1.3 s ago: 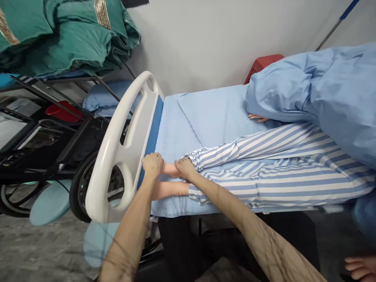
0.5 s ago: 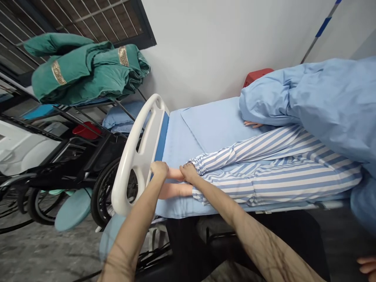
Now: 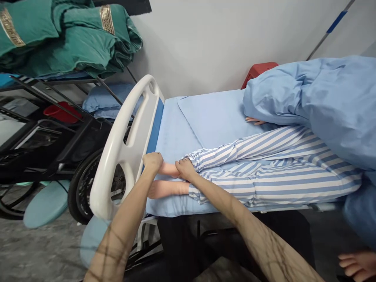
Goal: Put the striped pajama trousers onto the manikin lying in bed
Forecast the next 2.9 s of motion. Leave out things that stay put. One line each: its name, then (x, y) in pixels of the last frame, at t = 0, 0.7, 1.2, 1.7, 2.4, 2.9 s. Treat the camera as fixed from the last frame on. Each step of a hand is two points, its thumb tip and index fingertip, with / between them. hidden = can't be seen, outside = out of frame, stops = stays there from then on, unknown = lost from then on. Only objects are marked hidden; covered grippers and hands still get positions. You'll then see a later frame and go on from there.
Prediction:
life-size nursing manikin: (314, 158) (323, 164) (315, 163) (321, 164) (329, 165) (319, 162)
right hand: (179, 176)/(177, 165) (180, 177)/(178, 166) (179, 177)/(177, 166) (179, 178)/(176, 166) (179, 198)/(180, 183) (179, 196)/(181, 184)

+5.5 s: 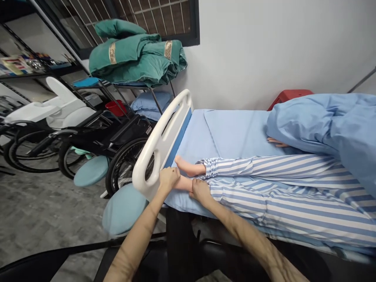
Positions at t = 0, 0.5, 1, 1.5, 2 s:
life-size nursing manikin: (335, 190) (349, 199) (327, 193) (307, 187) (313, 186)

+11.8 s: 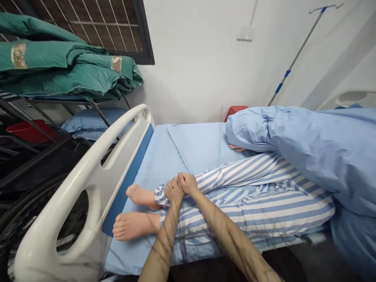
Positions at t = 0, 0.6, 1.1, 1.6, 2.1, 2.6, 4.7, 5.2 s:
blue and white striped pajama trousers: (241, 197) (245, 196) (250, 197) (244, 196) (245, 197) (243, 197) (243, 197) (238, 200)
left hand: (178, 182)/(180, 186) (182, 177)/(184, 184) (181, 169)/(184, 179) (185, 174)/(187, 183) (188, 171)/(188, 182) (191, 176)/(193, 185) (200, 169)/(198, 176) (203, 170)/(201, 177)
right hand: (179, 176)/(180, 185) (179, 169)/(184, 177) (190, 169)/(193, 179) (191, 166)/(192, 176) (195, 171)/(195, 179) (201, 170)/(201, 173) (210, 173)/(210, 176) (215, 165)/(214, 168)

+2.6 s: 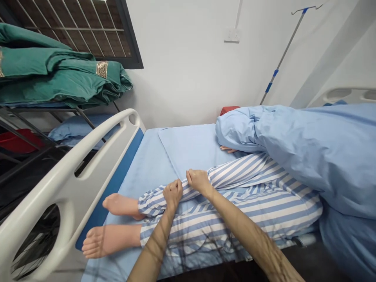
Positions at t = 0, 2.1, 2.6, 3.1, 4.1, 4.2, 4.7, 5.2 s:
blue and white striped pajama trousers: (230, 200) (230, 199) (225, 203) (217, 204) (225, 198) (226, 197) (230, 195) (232, 195)
left hand: (178, 180)/(180, 189) (187, 173)/(186, 180) (190, 173)/(189, 180) (196, 163)/(195, 170) (212, 155)/(215, 164) (215, 159)/(218, 167) (217, 162)/(220, 171) (224, 156)/(228, 164)
right hand: (188, 173)/(189, 177) (197, 176)/(198, 179) (201, 167)/(202, 171) unknown

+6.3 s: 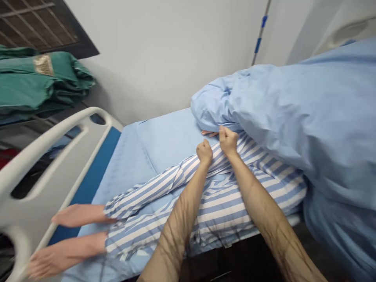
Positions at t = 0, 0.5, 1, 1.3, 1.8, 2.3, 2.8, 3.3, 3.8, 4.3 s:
blue and white striped pajama trousers: (214, 188) (218, 188) (209, 189) (194, 197) (192, 196) (199, 197) (203, 191) (200, 195) (199, 191) (205, 192)
left hand: (202, 140)/(209, 149) (155, 163)/(151, 173) (123, 184)/(128, 192) (130, 185)/(138, 189) (124, 176)/(124, 185) (137, 175)/(137, 186) (152, 162)/(157, 170) (164, 166)/(171, 170) (189, 149)/(194, 155) (193, 154)/(194, 160)
right hand: (218, 125)/(214, 136) (214, 130)/(213, 141) (206, 137)/(210, 148) (122, 176)/(139, 181) (130, 174)/(137, 184) (147, 159)/(154, 169) (162, 157)/(167, 167) (186, 142)/(190, 151) (189, 140)/(193, 150) (215, 127)/(210, 135)

